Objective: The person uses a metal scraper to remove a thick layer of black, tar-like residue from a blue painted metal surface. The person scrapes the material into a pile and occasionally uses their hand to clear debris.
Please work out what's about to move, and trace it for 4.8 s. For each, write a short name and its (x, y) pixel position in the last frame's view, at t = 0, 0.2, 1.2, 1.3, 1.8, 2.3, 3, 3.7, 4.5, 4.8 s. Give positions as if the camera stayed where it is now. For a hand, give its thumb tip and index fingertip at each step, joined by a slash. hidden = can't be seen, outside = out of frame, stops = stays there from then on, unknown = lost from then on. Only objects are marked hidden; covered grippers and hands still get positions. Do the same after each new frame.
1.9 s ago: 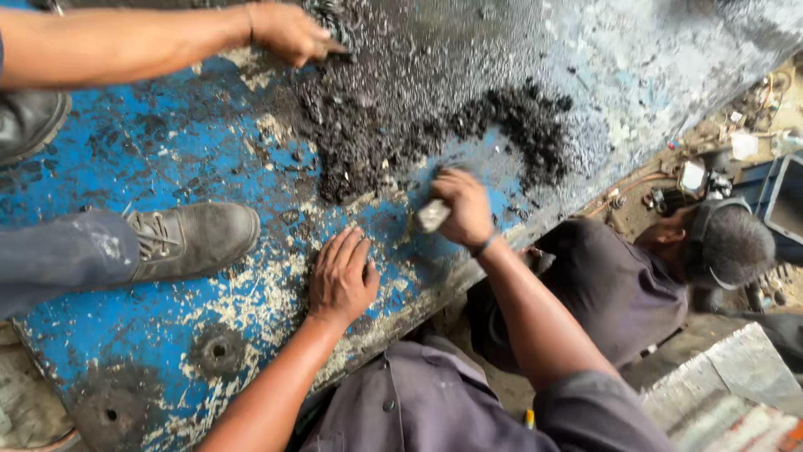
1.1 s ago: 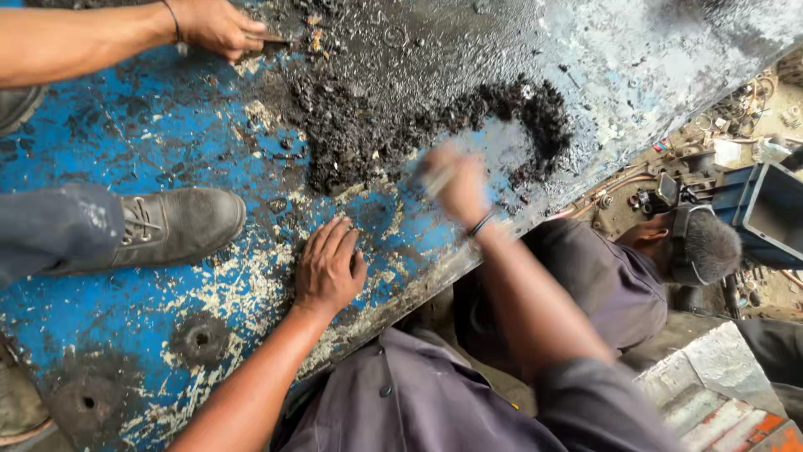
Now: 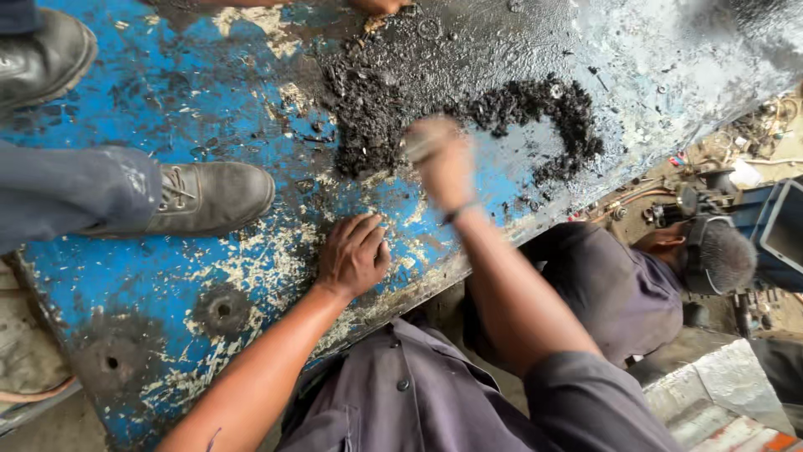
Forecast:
metal scraper: (423, 141) (304, 215) (447, 101) (316, 208) (349, 193) (392, 139) (356, 216) (398, 143) (377, 193) (419, 146)
pile of black tar-like residue: (489, 110) (484, 115) (502, 94) (507, 88) (507, 88) (512, 89) (516, 88) (517, 93) (515, 80) (515, 95)
right hand: (431, 147)/(430, 139) (316, 221)/(299, 202) (426, 107)/(422, 106) (336, 200)/(320, 184) (364, 190)/(357, 174) (406, 130)/(389, 129) (358, 215)/(351, 196) (396, 151)/(389, 141) (378, 189)/(375, 177) (402, 164)/(397, 149)

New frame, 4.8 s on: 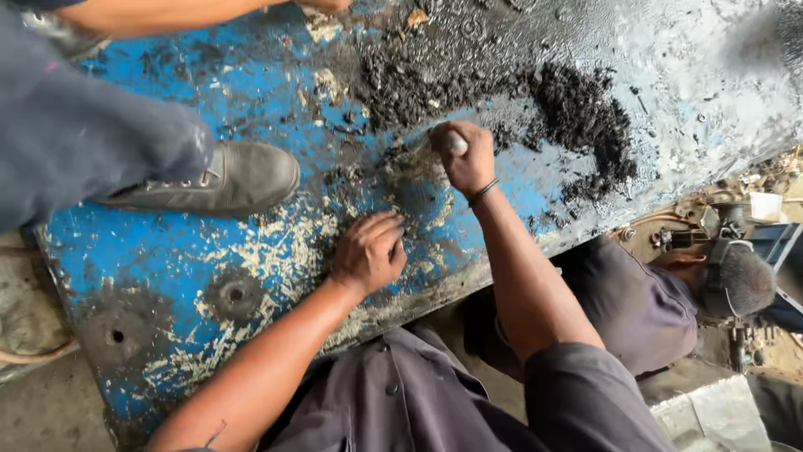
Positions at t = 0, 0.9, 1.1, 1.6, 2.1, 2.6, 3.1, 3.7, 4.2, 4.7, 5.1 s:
metal scraper: (452, 141) (417, 186) (488, 117) (464, 167) (662, 76) (602, 86) (370, 173) (345, 182) (399, 125) (445, 101) (300, 191)
pile of black tar-like residue: (558, 100) (569, 93) (562, 101) (576, 115) (584, 107) (575, 104) (566, 87) (566, 87) (543, 96) (551, 98) (576, 94)
left hand: (398, 240)/(398, 229) (397, 238)/(397, 228) (395, 242)/(396, 230) (397, 246)/(399, 235) (395, 243)/(397, 233) (394, 240)/(396, 230) (394, 240)/(390, 233) (290, 262)/(288, 251) (283, 240)/(282, 230) (282, 240)/(281, 231) (278, 236)/(276, 218)
right hand: (432, 157)/(429, 141) (434, 161)/(429, 150) (465, 127)/(466, 121) (487, 141)/(482, 135) (645, 68)/(651, 64) (586, 93)/(577, 82) (379, 176)/(361, 159) (339, 185)/(332, 175) (388, 128)/(382, 119) (444, 88)/(440, 88) (308, 182)/(306, 171)

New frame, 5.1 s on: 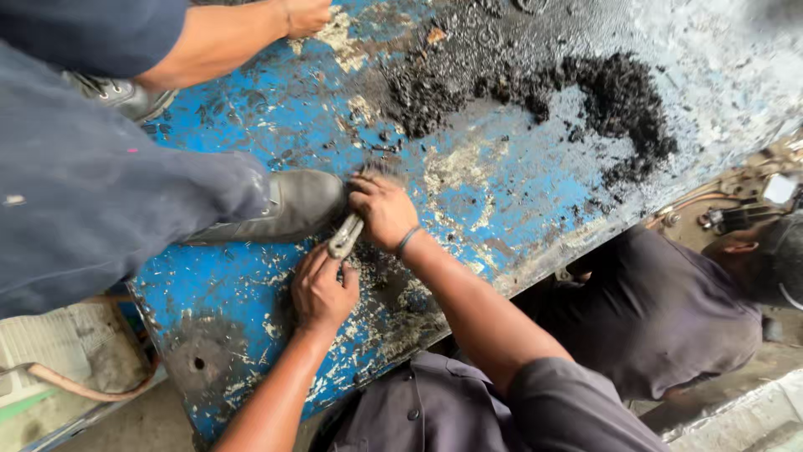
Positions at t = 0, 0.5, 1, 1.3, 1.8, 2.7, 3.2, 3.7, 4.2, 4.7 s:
metal scraper: (356, 218) (366, 178) (588, 67) (602, 77) (598, 87) (362, 156) (478, 46) (480, 98) (643, 27) (588, 56)
pile of black tar-like residue: (609, 98) (609, 98) (650, 108) (656, 125) (633, 118) (598, 101) (588, 99) (606, 90) (609, 91) (627, 100)
left hand: (343, 262)/(339, 245) (406, 240)/(405, 232) (406, 244)/(406, 231) (405, 244)/(405, 231) (404, 245)/(403, 235) (394, 248)/(394, 236) (393, 244)/(389, 235) (393, 239)/(393, 229) stops
right hand: (363, 210)/(360, 200) (386, 165)/(370, 156) (593, 56)/(581, 54) (616, 65)/(597, 67) (574, 79)/(571, 80) (376, 149)/(365, 131) (465, 64)/(465, 65) (500, 81)/(494, 75) (621, 32)/(624, 27) (580, 56)/(584, 60)

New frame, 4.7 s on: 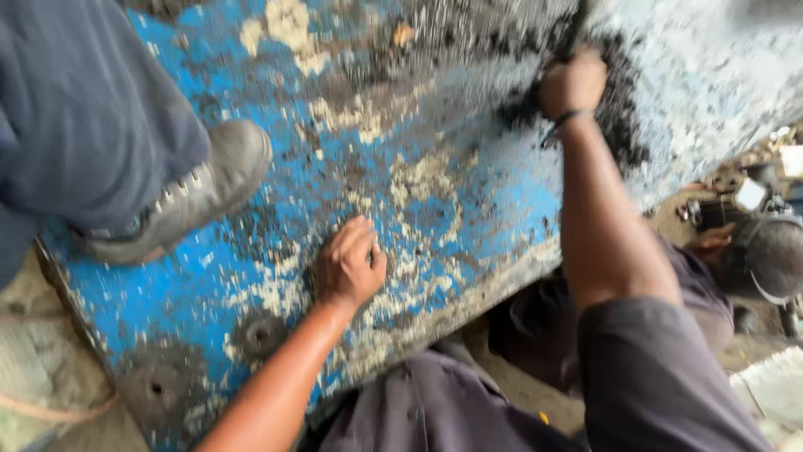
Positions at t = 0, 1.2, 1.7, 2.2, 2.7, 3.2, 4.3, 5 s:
metal scraper: (567, 50) (314, 196) outside (323, 173) (307, 131) (351, 105) (404, 104) (356, 152)
pile of black tar-like residue: (605, 98) (590, 81) (605, 69) (587, 66) stops
right hand: (559, 51)/(563, 54) (327, 169)/(307, 151) outside/(520, 16) (334, 159)/(310, 132) (324, 115)/(313, 95) (377, 91)/(372, 86) (426, 73)/(414, 59) (377, 135)/(364, 120)

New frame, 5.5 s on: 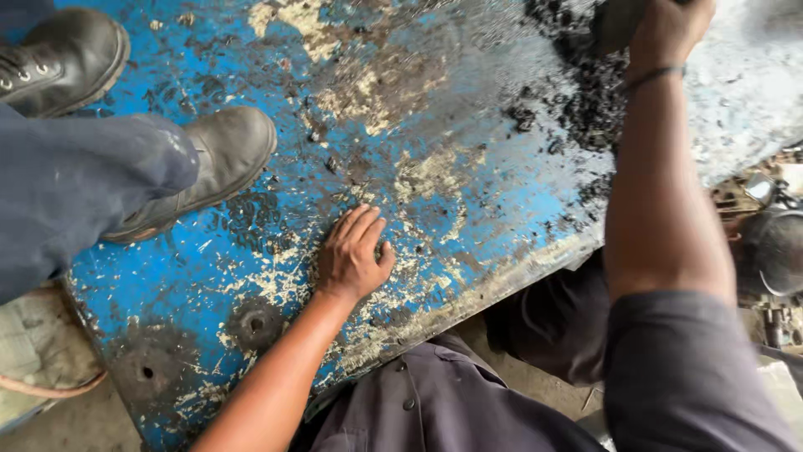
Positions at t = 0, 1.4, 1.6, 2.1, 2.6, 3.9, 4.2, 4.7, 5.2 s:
metal scraper: (634, 15) (477, 282) (509, 266) outside (738, 131) (552, 243) (617, 223) (738, 133) (711, 138)
pile of black tar-like residue: (592, 88) (616, 120) stops
left hand: (382, 239)/(378, 220) (481, 255)/(479, 259) (507, 257)/(505, 257) (498, 192)/(494, 178) (507, 204)/(499, 184) (544, 273)/(542, 235) (501, 224)/(496, 202) (497, 213)/(491, 195) (499, 216)/(493, 196)
right hand: outside (473, 341)/(490, 304) (493, 312)/(487, 297) (750, 158)/(751, 166) (712, 157)/(715, 165) (572, 268)/(539, 266) (617, 249)/(596, 253) (737, 161)/(730, 173) (706, 167)/(707, 176)

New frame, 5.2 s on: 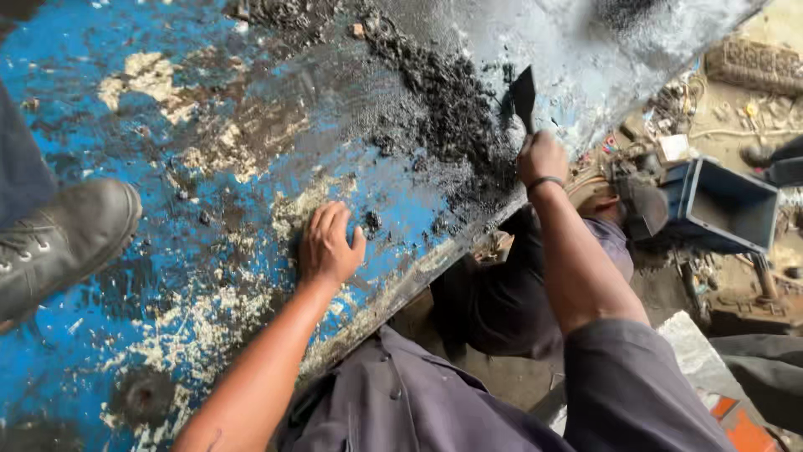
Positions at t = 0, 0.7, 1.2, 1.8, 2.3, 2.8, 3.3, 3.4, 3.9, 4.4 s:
metal scraper: (526, 118) (533, 90) (507, 172) (433, 241) (514, 248) (514, 245) (502, 275) (516, 265) (496, 239) (521, 279)
left hand: (358, 238)/(347, 220) (360, 229)/(349, 210) (358, 242)/(351, 224) (369, 267)/(365, 241) (338, 245)/(331, 223) (338, 241)/(330, 227) (339, 241)/(331, 227) (337, 242)/(329, 229) (333, 241)/(324, 226) (352, 247)/(352, 229)
right hand: (530, 143)/(537, 150) (534, 139)/(539, 142) (515, 187)/(508, 193) (434, 279)/(432, 275) (499, 266)/(514, 265) (507, 262)/(522, 248) (499, 290)/(514, 285) (501, 282)/(504, 278) (505, 232)/(494, 254) (504, 296)/(504, 288)

